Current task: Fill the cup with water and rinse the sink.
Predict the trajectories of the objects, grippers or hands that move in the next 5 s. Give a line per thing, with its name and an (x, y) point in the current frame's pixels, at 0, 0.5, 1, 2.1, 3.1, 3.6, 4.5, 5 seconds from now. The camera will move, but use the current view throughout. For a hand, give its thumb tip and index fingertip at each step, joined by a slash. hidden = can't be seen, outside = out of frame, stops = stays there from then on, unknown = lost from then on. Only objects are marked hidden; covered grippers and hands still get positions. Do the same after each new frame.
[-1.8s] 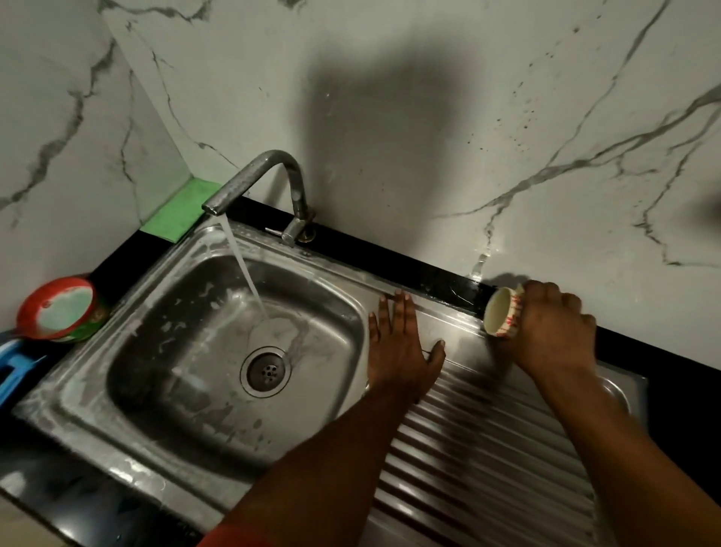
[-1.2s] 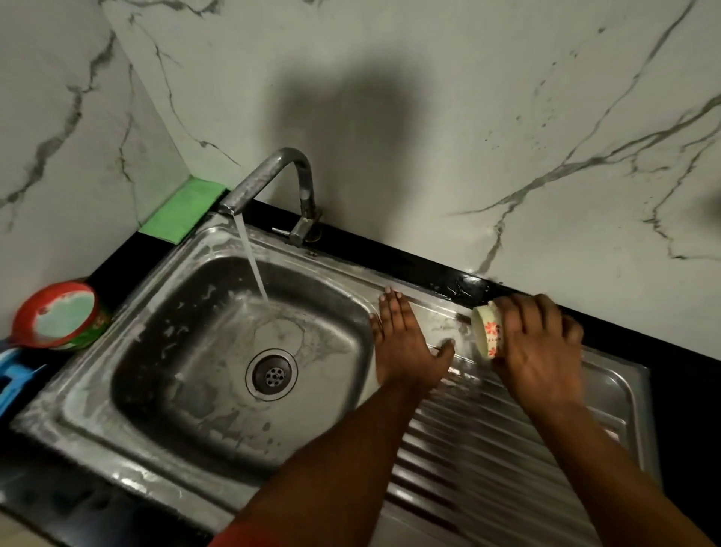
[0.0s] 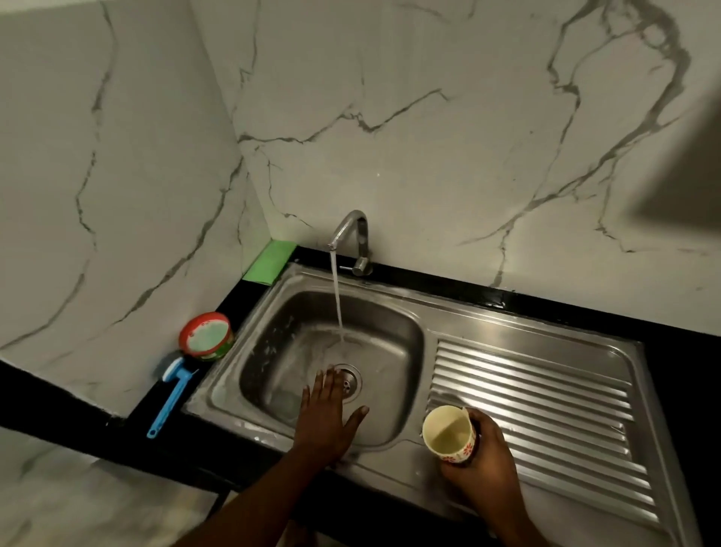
cream cup with red flowers: (449, 435) (346, 325) (333, 276) (328, 272) (329, 280) (328, 285) (328, 282) (330, 294)
left hand: (363, 404)/(336, 367) (304, 354)/(290, 320) (301, 350)/(290, 313) (296, 357)/(286, 314) (291, 369)/(283, 323) (291, 359)/(281, 315) (290, 373)/(290, 345) (286, 380)/(288, 345)
right hand: (439, 467)/(456, 412) (323, 339)/(355, 326) (312, 287)/(348, 270) (307, 286)/(342, 267) (307, 294)/(343, 274) (307, 297)/(341, 278) (307, 295)/(342, 275) (306, 307)/(342, 286)

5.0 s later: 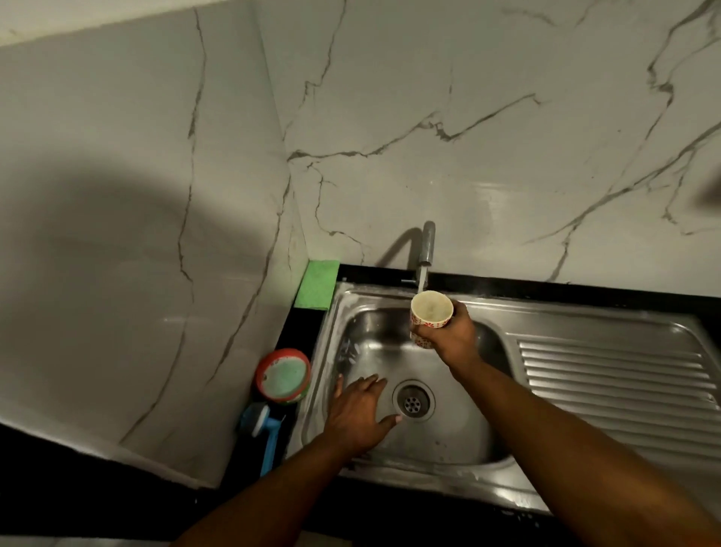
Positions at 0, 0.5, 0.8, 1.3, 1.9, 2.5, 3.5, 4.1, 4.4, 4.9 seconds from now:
cream cup with red flowers: (431, 314) (569, 444) (659, 502) (578, 486) (554, 484) (548, 465) (478, 468) (412, 436) (405, 451) (371, 429)
left hand: (401, 412)/(383, 373) (480, 507)/(463, 449) outside/(569, 497) (511, 477)/(488, 446) (513, 508)/(485, 467) (481, 506)/(463, 465) (379, 498)/(325, 477) (354, 494)/(308, 460) (353, 480)/(300, 453) (350, 481)/(313, 439)
right hand: (411, 332)/(439, 303) (552, 476)/(569, 428) (639, 541)/(650, 477) (580, 534)/(572, 461) (566, 531)/(553, 454) (548, 509)/(546, 439) (484, 513)/(478, 439) (401, 474)/(415, 414) (407, 492)/(412, 422) (365, 463)/(380, 406)

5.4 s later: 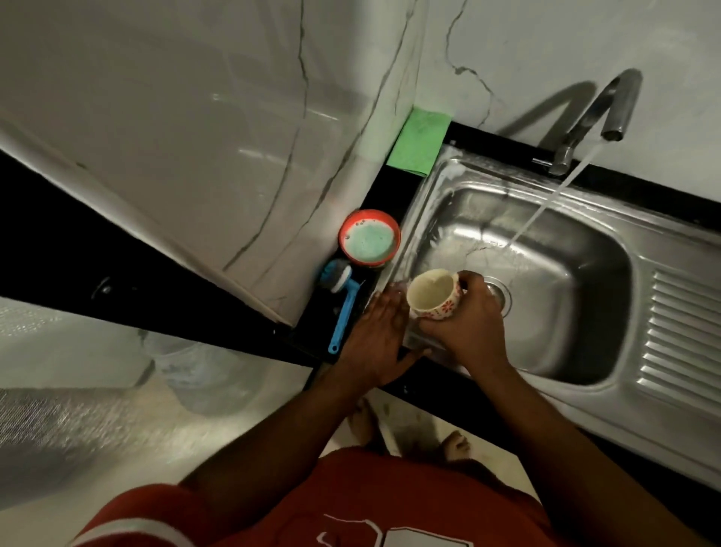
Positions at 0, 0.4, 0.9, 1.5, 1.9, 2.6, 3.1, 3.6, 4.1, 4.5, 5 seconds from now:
cream cup with red flowers: (435, 295) (458, 320) (443, 327) (438, 295) (446, 304) (456, 258) (465, 229) (464, 214) (539, 238) (549, 204) (561, 195)
blue dish brush: (345, 307) (345, 307) (332, 305) stops
left hand: (426, 346)/(405, 292) (415, 374)/(373, 324) (401, 353)/(352, 317) (435, 342)/(406, 294) (437, 332)/(397, 285) (459, 302)/(423, 246) (465, 293)/(435, 240) (468, 280)/(446, 230) (484, 325)/(464, 269) (481, 331)/(478, 273) (476, 328)/(472, 269)
right hand: (415, 321)/(452, 279) (446, 349)/(474, 297) (430, 357)/(455, 299) (426, 324)/(458, 277) (437, 343)/(452, 277) (450, 293)/(468, 237) (448, 255)/(487, 213) (446, 236)/(491, 200) (511, 250)/(551, 235) (522, 218)/(565, 197) (532, 210)/(578, 187)

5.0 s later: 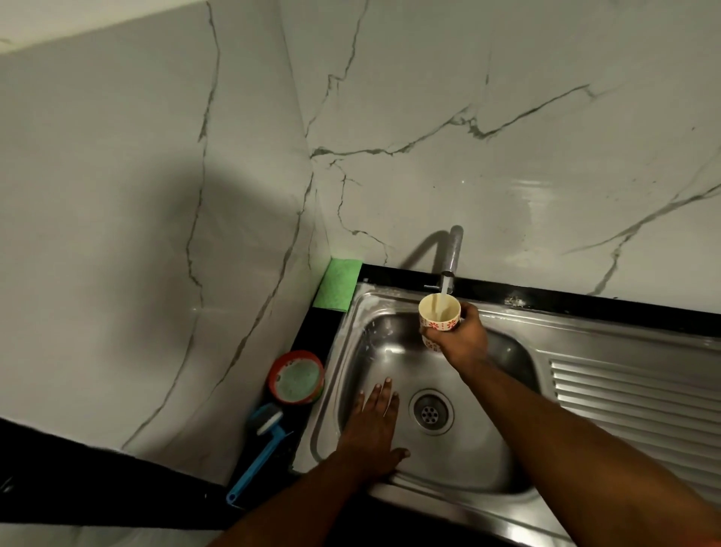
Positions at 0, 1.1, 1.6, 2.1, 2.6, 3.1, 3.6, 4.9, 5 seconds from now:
cream cup with red flowers: (439, 316) (442, 318) (442, 315) (439, 318) (439, 316) (439, 316) (439, 315) (552, 307) (551, 306)
left hand: (408, 449)/(394, 388) (410, 448)/(392, 386) (409, 442)/(391, 381) (406, 435)/(390, 384) (407, 439)/(391, 388) (407, 442)/(392, 389) (415, 440)/(400, 389) (527, 343)/(510, 311) (522, 339)/(499, 307)
right hand: (419, 331)/(452, 306) (423, 333)/(456, 308) (422, 331)/(456, 306) (420, 336)/(452, 310) (419, 335)/(451, 308) (420, 335)/(452, 307) (419, 333)/(449, 303) (541, 326)/(564, 298) (540, 326)/(563, 297)

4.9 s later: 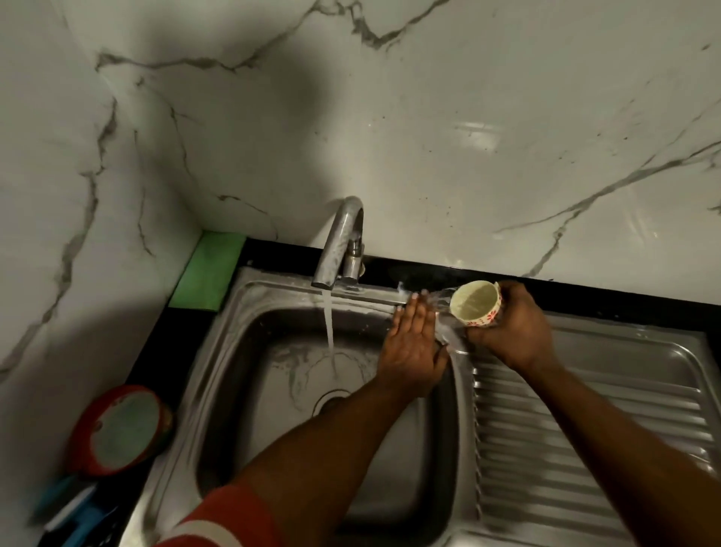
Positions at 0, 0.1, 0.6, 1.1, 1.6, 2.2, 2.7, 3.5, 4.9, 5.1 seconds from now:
cream cup with red flowers: (478, 305) (477, 303) (437, 291) (423, 381) (220, 362) (232, 213) (260, 230) (261, 243) (223, 312) (220, 307)
green sponge cloth: (207, 271) (207, 271) (207, 271) (207, 271) (207, 271) (201, 256) (206, 261) (209, 271) stops
left hand: (446, 345)/(429, 304) (440, 341)/(416, 299) (428, 351)/(400, 308) (281, 419)/(274, 376) (231, 336)/(226, 307) (217, 280)/(217, 246) (225, 283)/(231, 256) (233, 318)/(239, 285) (229, 364)/(217, 321) (234, 381)/(235, 337)
right hand: (462, 330)/(492, 291) (460, 330)/(491, 290) (417, 317)/(447, 275) (401, 424)/(433, 354) (203, 416)/(232, 335) (220, 246)/(244, 182) (255, 263)/(264, 200) (263, 275)/(259, 215) (243, 336)/(221, 279) (239, 336)/(228, 266)

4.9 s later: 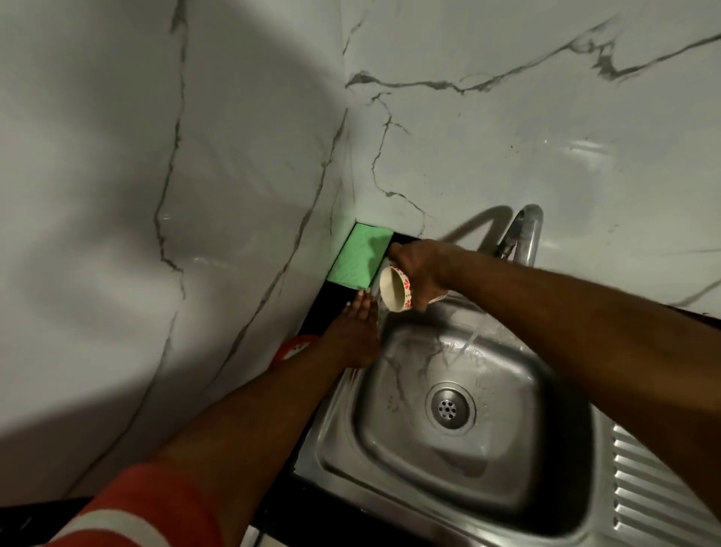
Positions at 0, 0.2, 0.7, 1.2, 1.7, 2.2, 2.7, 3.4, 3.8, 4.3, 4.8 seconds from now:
cream cup with red flowers: (399, 289) (399, 284) (428, 361) (418, 359) (398, 323) (414, 330) (482, 447) (452, 402) (488, 336) (484, 315) (495, 317)
left hand: (380, 336)/(371, 298) (385, 350)/(385, 314) (400, 419)/(392, 368) (385, 376)/(355, 331) (400, 372)/(374, 322) (406, 388)/(385, 337) (403, 453)/(386, 437) (376, 455)/(367, 421) (383, 461)/(369, 415) (386, 464)/(371, 416) (388, 468)/(375, 423)
right hand: (416, 311)/(397, 261) (414, 310)/(408, 251) (404, 393)/(444, 343) (412, 398)/(436, 338) (407, 352)/(420, 292) (413, 367)/(438, 306) (477, 495)/(492, 420) (427, 416)/(469, 388) (461, 351)/(502, 333) (456, 331)/(507, 295) (465, 328)/(519, 301)

